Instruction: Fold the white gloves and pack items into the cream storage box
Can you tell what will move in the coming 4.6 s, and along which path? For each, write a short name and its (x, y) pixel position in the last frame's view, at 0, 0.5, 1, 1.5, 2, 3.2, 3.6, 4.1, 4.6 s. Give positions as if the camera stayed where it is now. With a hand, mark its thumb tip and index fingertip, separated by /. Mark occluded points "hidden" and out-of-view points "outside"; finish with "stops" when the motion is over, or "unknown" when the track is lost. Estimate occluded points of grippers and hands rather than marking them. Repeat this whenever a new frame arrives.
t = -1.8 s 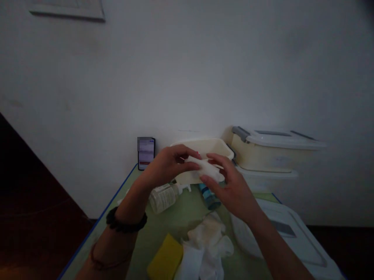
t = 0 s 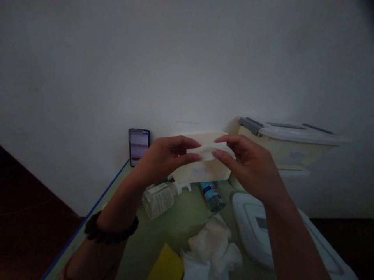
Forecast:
folded white glove: (208, 152) (198, 149) (197, 156) (196, 160) (196, 160) hidden hidden hidden hidden
white rubber glove: (213, 241) (213, 241) (213, 241) (213, 241) (213, 241) (213, 241) (213, 241) (212, 240) (217, 204)
left hand: (201, 158)/(201, 151) (186, 147)/(186, 142) (188, 156)/(188, 155) (188, 160)/(192, 159) (185, 159)/(188, 162) (198, 162)/(193, 165) (208, 216)/(198, 220) (186, 259)/(190, 233) (212, 226)/(202, 185)
right hand: (215, 154)/(214, 146) (209, 159)/(209, 150) (208, 168)/(204, 167) (207, 168)/(204, 165) (206, 167)/(204, 166) (211, 160)/(209, 157) (214, 210)/(214, 211) (211, 226)/(210, 227) (228, 200)/(217, 201)

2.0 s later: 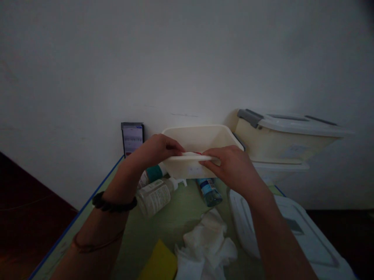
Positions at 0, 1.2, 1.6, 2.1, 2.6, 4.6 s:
white rubber glove: (209, 235) (209, 235) (209, 235) (206, 232) (211, 197) hidden
left hand: (179, 153)/(183, 156) (192, 155)/(187, 159) (202, 212)/(192, 215) (180, 253)/(184, 228) (207, 221)/(197, 180) (203, 218)/(205, 196)
right hand: (202, 161)/(200, 159) (206, 153)/(204, 150) (209, 205)/(209, 207) (206, 220)/(206, 222) (223, 195)/(213, 196) unknown

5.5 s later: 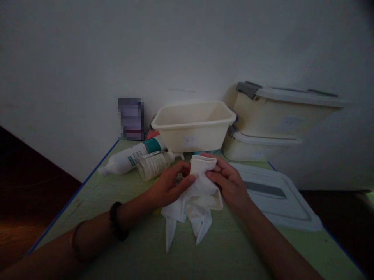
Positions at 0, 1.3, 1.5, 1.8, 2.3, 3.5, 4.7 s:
white rubber glove: (204, 181) (204, 187) (205, 187) (205, 188) (205, 187) (202, 196) (201, 197)
left hand: (194, 177)/(192, 176) (189, 174)/(188, 172) (190, 175)/(189, 171) (190, 175)/(187, 173) (189, 172)/(186, 170) (192, 175)/(192, 174) (192, 178)/(192, 179)
right hand: (205, 172)/(202, 156) (208, 168)/(207, 168) (207, 169)/(206, 169) (207, 168)/(207, 169) (210, 167)/(209, 166) (195, 179)/(195, 172) (198, 178)/(198, 177)

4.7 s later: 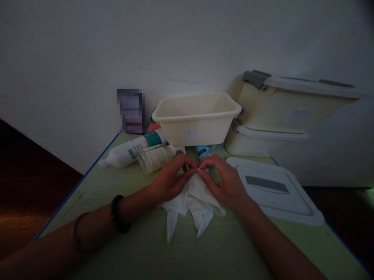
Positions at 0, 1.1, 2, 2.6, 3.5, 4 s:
white rubber glove: (203, 191) (203, 191) (201, 185) (206, 179) (208, 179) (201, 100)
left hand: (194, 171)/(194, 172) (193, 169)/(193, 171) (190, 163)/(192, 160) (186, 159)/(185, 159) (195, 161)/(194, 162) (204, 61)/(201, 73)
right hand: (200, 172)/(200, 171) (201, 173)/(200, 172) (198, 176)/(198, 165) (217, 157)/(216, 155) (214, 160)/(214, 152) (235, 76)/(238, 49)

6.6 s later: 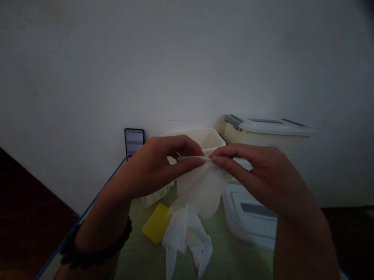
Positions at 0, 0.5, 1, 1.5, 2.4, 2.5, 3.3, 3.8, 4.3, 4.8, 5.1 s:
white rubber glove: (202, 185) (198, 178) (205, 187) (206, 180) (206, 200) (207, 200) (196, 191) (194, 190) (191, 181) (190, 171) (191, 165)
left hand: (205, 162)/(203, 162) (203, 152)/(197, 154) (201, 153)/(196, 153) (199, 147)/(190, 148) (191, 179)/(196, 179) (191, 176)/(195, 175) (192, 165)/(180, 162) (191, 169)/(176, 166) (192, 161)/(176, 163) (195, 159)/(178, 148) (197, 146)/(179, 140)
right hand: (214, 160)/(209, 164) (215, 155)/(220, 146) (226, 148)/(229, 148) (229, 157)/(240, 155) (234, 194)/(244, 193) (234, 203)/(246, 200) (219, 172)/(235, 176) (225, 179)/(239, 189) (210, 169)/(227, 171) (212, 152)/(226, 154) (214, 149)/(224, 147)

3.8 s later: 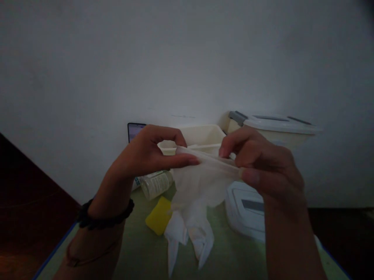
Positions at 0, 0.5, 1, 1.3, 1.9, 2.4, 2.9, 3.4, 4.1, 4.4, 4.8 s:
white rubber glove: (200, 182) (196, 173) (196, 164) (196, 159) (196, 166) (202, 183) (200, 176) (193, 170) (207, 177) (211, 181) (207, 176)
left hand: (196, 162)/(181, 159) (198, 154)/(182, 156) (201, 153)/(184, 141) (203, 140)/(185, 133) (202, 149)/(196, 135) (204, 171)/(202, 171) (203, 161)/(201, 164) (203, 152)/(197, 150) (204, 151)/(206, 141) (196, 142)/(199, 125) (193, 134)/(194, 128)
right hand: (232, 172)/(245, 182) (216, 162)/(233, 164) (218, 146)/(232, 148) (219, 143)/(230, 141) (221, 147)/(225, 151) (220, 167)/(231, 173) (220, 163)/(227, 161) (211, 163)/(213, 152) (241, 165)/(235, 159) (245, 147)/(240, 143) (233, 145)/(232, 142)

